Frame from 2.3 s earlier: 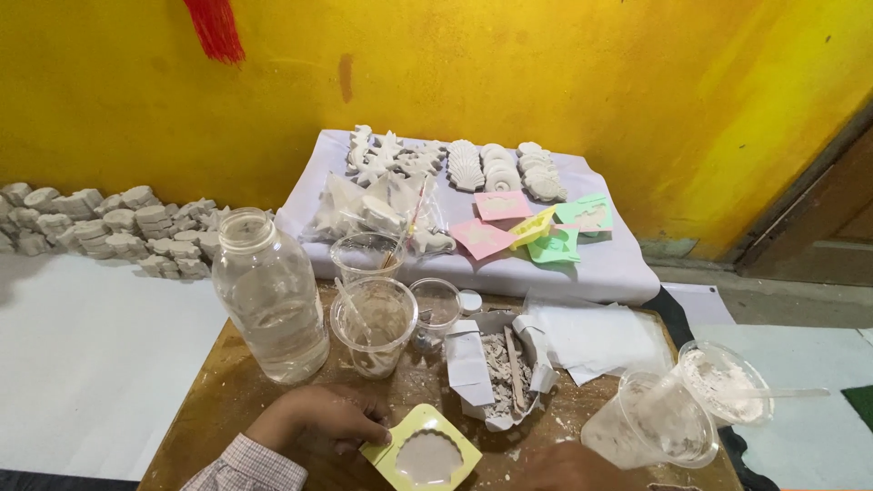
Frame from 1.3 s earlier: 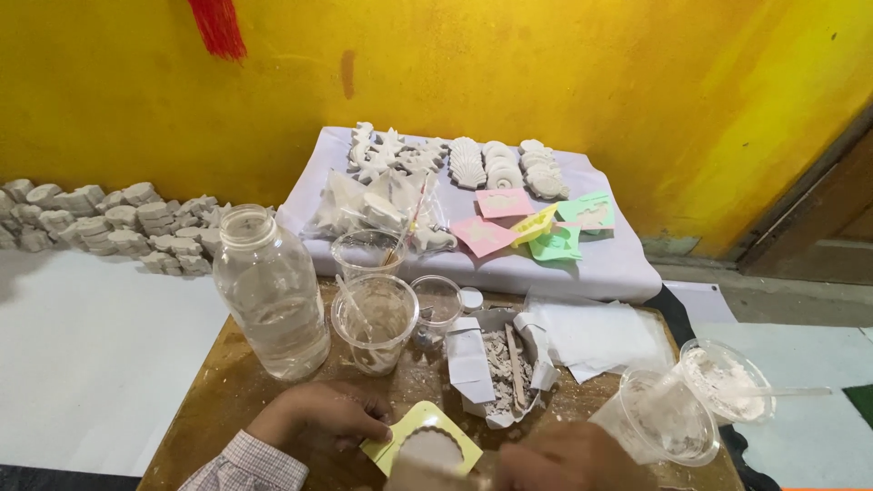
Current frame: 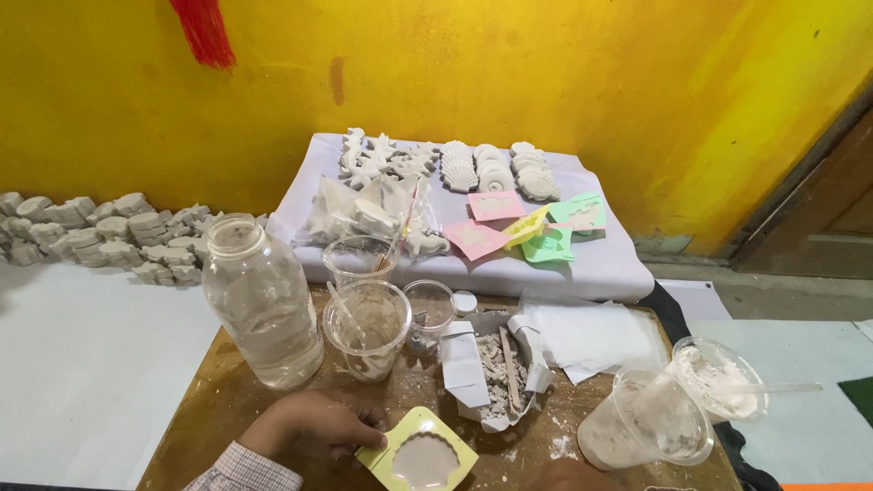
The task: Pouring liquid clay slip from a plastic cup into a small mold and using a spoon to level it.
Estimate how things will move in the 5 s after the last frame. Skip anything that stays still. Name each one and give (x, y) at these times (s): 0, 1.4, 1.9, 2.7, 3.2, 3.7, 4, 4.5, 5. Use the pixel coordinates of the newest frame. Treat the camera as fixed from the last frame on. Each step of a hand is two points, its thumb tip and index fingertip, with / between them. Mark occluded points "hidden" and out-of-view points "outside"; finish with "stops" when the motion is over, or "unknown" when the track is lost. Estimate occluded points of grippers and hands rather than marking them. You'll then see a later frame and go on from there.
flat fan made of wooden popsicle sticks: hidden (430, 465) (428, 469) (425, 475) (433, 434) (442, 420) (456, 436) (460, 430) (455, 436)
left hand: (381, 444)/(377, 447) (380, 444)/(369, 446) (379, 445)/(373, 448) (380, 442)/(370, 446) (379, 444)/(371, 448) (375, 439)/(365, 444) (380, 441)/(354, 445) stops
right hand: (483, 475)/(518, 482) outside/(500, 481) (444, 438)/(464, 450) (499, 478)/(503, 477) (461, 488)/outside (482, 483)/outside (489, 472)/(494, 476) (487, 469)/(501, 477) (488, 458)/(506, 470)

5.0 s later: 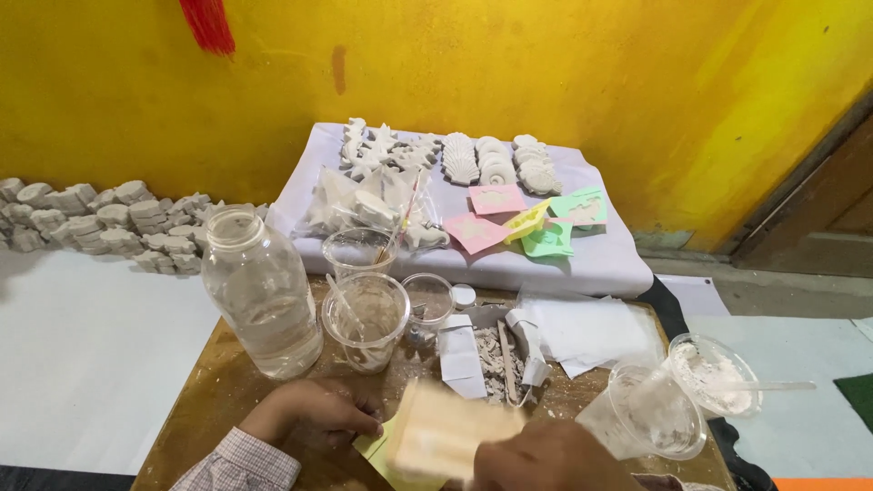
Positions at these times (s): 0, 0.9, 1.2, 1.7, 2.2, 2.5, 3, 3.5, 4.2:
flat fan made of wooden popsicle sticks: (453, 432) (460, 416) hidden hidden hidden (424, 470) (425, 460) (438, 436) (446, 407)
left hand: (379, 434)/(353, 441) (379, 436)/(358, 438) (377, 436)/(372, 439) (378, 438)/(373, 443) (377, 435)/(370, 441) stops
right hand: (484, 454)/(502, 467) (487, 471)/(485, 467) outside outside outside (486, 482)/(482, 473) (462, 488)/outside (489, 481)/(495, 485) (483, 474)/(498, 479)

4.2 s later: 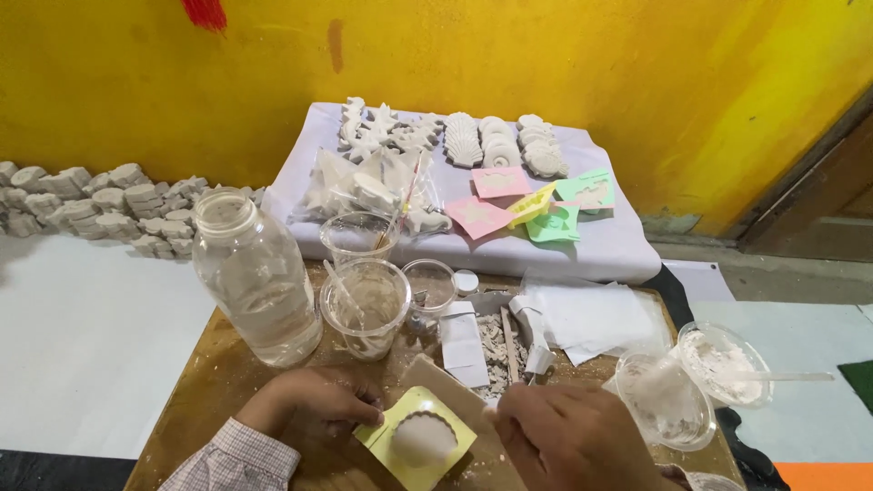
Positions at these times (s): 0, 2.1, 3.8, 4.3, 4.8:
flat fan made of wooden popsicle sticks: (449, 396) outside outside (496, 427) (524, 386)
left hand: (378, 423)/(366, 427) (389, 424)/(390, 423) (377, 434)/(368, 431) (385, 427)/(373, 423) (386, 427)/(369, 430)
right hand: (487, 463)/(502, 468) outside outside outside (522, 471)/(549, 476)

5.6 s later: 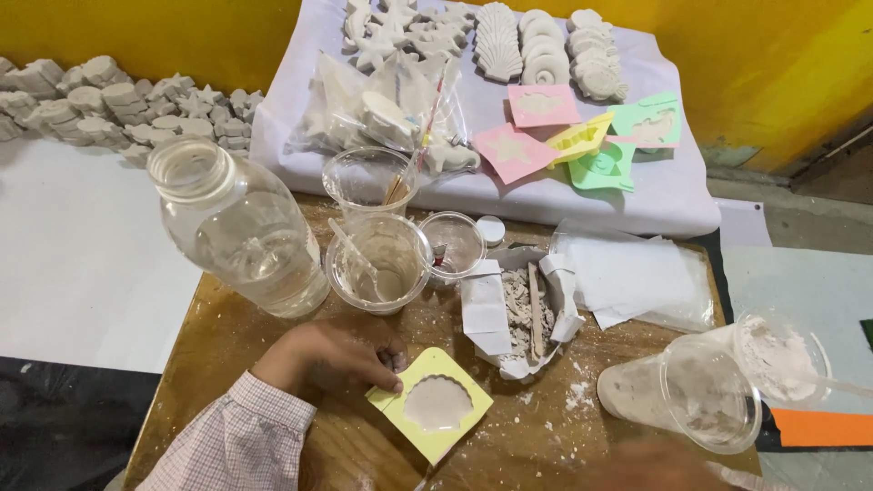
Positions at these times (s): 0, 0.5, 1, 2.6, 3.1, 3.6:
flat fan made of wooden popsicle sticks: (530, 415) (515, 439) (543, 370) hidden hidden (495, 477)
left hand: (402, 389)/(373, 389) (404, 387)/(383, 391) (399, 391)/(386, 386) (402, 389)/(370, 396) (403, 390)/(389, 387) (397, 381)/(411, 356)
right hand: (581, 490)/outside outside/(580, 490) (565, 474)/(582, 484) unknown

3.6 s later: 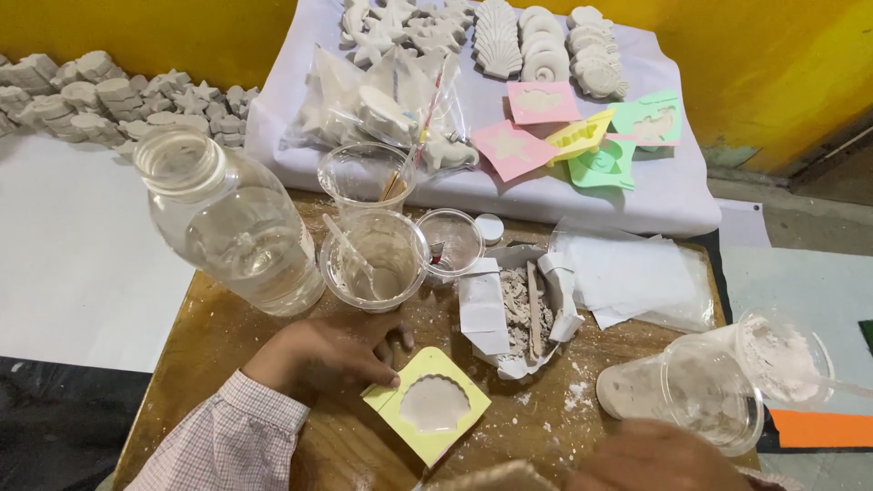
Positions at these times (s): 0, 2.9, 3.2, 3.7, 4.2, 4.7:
flat fan made of wooden popsicle sticks: (494, 479) hidden hidden (494, 465) (541, 336) (500, 415)
left hand: (396, 382)/(410, 356) (398, 386)/(387, 384) stops

